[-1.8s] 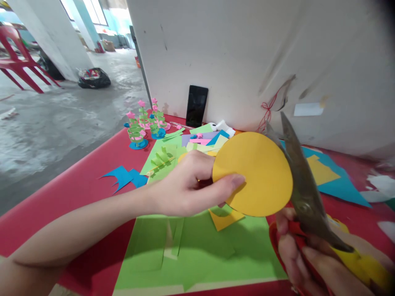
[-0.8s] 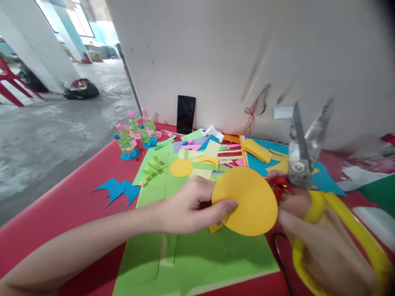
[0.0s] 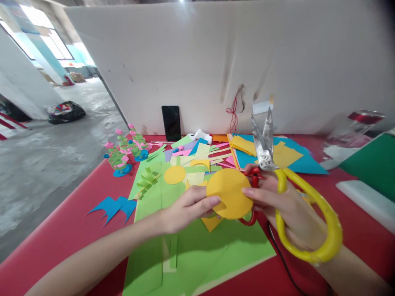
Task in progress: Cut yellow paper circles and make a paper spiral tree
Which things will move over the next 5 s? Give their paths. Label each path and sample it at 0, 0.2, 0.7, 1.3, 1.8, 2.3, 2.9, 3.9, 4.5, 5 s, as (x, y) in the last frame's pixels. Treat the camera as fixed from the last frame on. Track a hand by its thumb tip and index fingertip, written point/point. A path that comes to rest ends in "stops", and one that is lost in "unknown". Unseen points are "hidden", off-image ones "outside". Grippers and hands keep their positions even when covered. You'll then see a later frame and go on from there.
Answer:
scissors with yellow and red handles: (275, 177) (278, 175) (267, 178) (232, 202) (237, 193) (241, 211) stops
stack of yellow paper circles: (230, 193) (232, 189) (226, 190) (172, 179) (172, 203) (202, 210) (198, 205) (206, 178) (220, 181) (218, 198)
yellow paper circles: (175, 174) (175, 174) (175, 174) (175, 174) (175, 174) (175, 174) (175, 174) (175, 177) (175, 163) (202, 175)
left hand: (224, 199)/(219, 216) (223, 204)/(219, 216) (225, 194)/(218, 203) (171, 183)/(172, 191) (171, 207)/(167, 217) (198, 212)/(198, 213) (183, 183)/(205, 178) (172, 185)/(178, 172) (176, 164)/(175, 164) (199, 169)/(203, 170)
right hand: (241, 185)/(242, 177) (245, 181)/(249, 170) (237, 182)/(241, 171) (224, 202)/(233, 205) (231, 195)/(238, 194) (216, 205)/(218, 199) (211, 224)/(210, 216) (210, 177)/(216, 175) (228, 178)/(228, 177) (224, 184)/(222, 190)

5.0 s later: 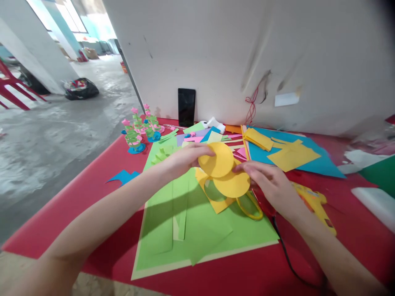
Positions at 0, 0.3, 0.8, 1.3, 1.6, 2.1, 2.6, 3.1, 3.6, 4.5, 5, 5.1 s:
stack of yellow paper circles: (233, 182) (238, 184) (248, 179) (254, 165) (254, 168) (242, 179) (241, 176) (234, 171) (217, 185) (234, 177) (227, 183) (222, 182)
yellow paper circles: (217, 160) (235, 161) (250, 151) (256, 146) (245, 143) (246, 153) (248, 158) hidden hidden hidden hidden hidden
left hand: (216, 152)/(220, 154) (226, 160)/(235, 157) (226, 173)/(237, 176) (229, 158)/(227, 158) (218, 141)/(219, 139) (221, 156)/(235, 161) (217, 153)/(236, 138) (225, 154)/(239, 155) (216, 163)/(223, 170) (229, 171)/(229, 159) (226, 168)/(242, 169) (226, 168)/(239, 160)
right hand: (242, 169)/(238, 175) (241, 169)/(238, 170) (250, 159)/(249, 164) (262, 152)/(265, 161) (261, 154)/(263, 163) (256, 162)/(249, 164) (253, 164)/(252, 175) (245, 170)/(244, 151) (224, 186)/(221, 180) (239, 184)/(235, 171) (238, 191)/(228, 184) (236, 195)/(224, 191)

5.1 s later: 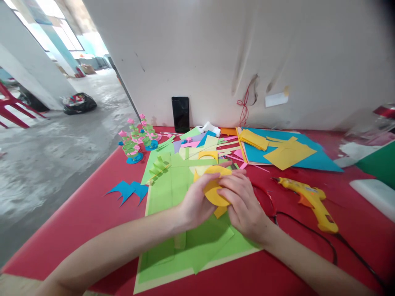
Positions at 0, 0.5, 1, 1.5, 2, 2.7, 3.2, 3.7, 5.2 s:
stack of yellow paper circles: (217, 186) (212, 174) (218, 171) (236, 161) (235, 162) (238, 163) (227, 176) (218, 187) (125, 177)
left hand: (220, 172)/(232, 163) (208, 156)/(229, 152) (214, 160)/(230, 162) (217, 161)/(216, 167) (210, 153)/(216, 157) (209, 153)/(212, 159) (212, 162)/(218, 163) (216, 181)/(216, 174) (161, 215)/(171, 214)
right hand: (232, 197)/(219, 195) (221, 182)/(220, 190) (224, 179)/(223, 180) (241, 165)/(241, 180) (244, 164)/(241, 171) (247, 163)/(247, 172) (222, 181)/(224, 175) (216, 191)/(217, 186) (209, 177)/(212, 177)

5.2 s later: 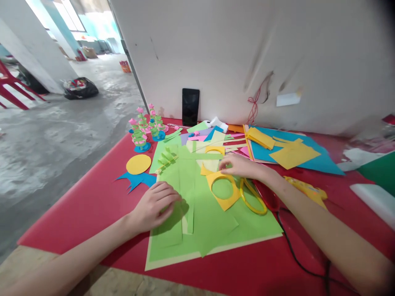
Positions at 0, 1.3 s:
yellow paper scrap with round hole: (223, 188) (222, 140)
left hand: (173, 202)/(182, 201) (173, 193)/(180, 196)
right hand: (218, 170)/(220, 170) (226, 134)/(224, 133)

